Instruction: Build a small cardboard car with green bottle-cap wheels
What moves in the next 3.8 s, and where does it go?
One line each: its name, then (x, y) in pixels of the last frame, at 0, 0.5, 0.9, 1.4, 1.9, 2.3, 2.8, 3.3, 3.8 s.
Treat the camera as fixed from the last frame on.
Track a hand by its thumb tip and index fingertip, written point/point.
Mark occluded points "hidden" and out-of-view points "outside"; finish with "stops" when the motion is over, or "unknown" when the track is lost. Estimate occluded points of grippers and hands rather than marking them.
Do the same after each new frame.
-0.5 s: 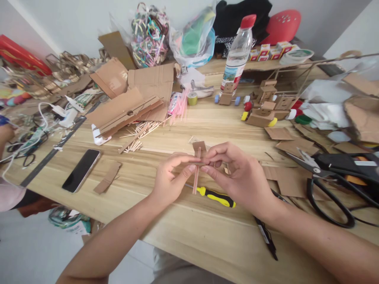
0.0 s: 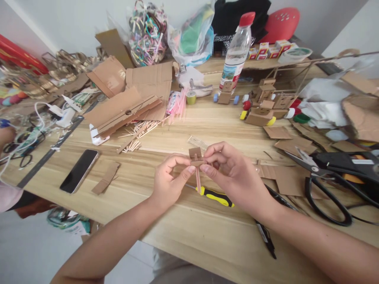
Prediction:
pink plastic straw: (198, 175) (198, 182) (196, 166) (192, 157) stops
left hand: (198, 163)/(189, 165) (198, 169)/(184, 159) (191, 156)/(181, 152) (176, 153)/(172, 142) (184, 164)/(183, 155) (179, 163)/(179, 164) stops
right hand: (198, 164)/(205, 160) (194, 163)/(204, 157) (196, 160)/(202, 156) (210, 160)/(212, 169) (205, 157)/(201, 159) (204, 159)/(201, 163) stops

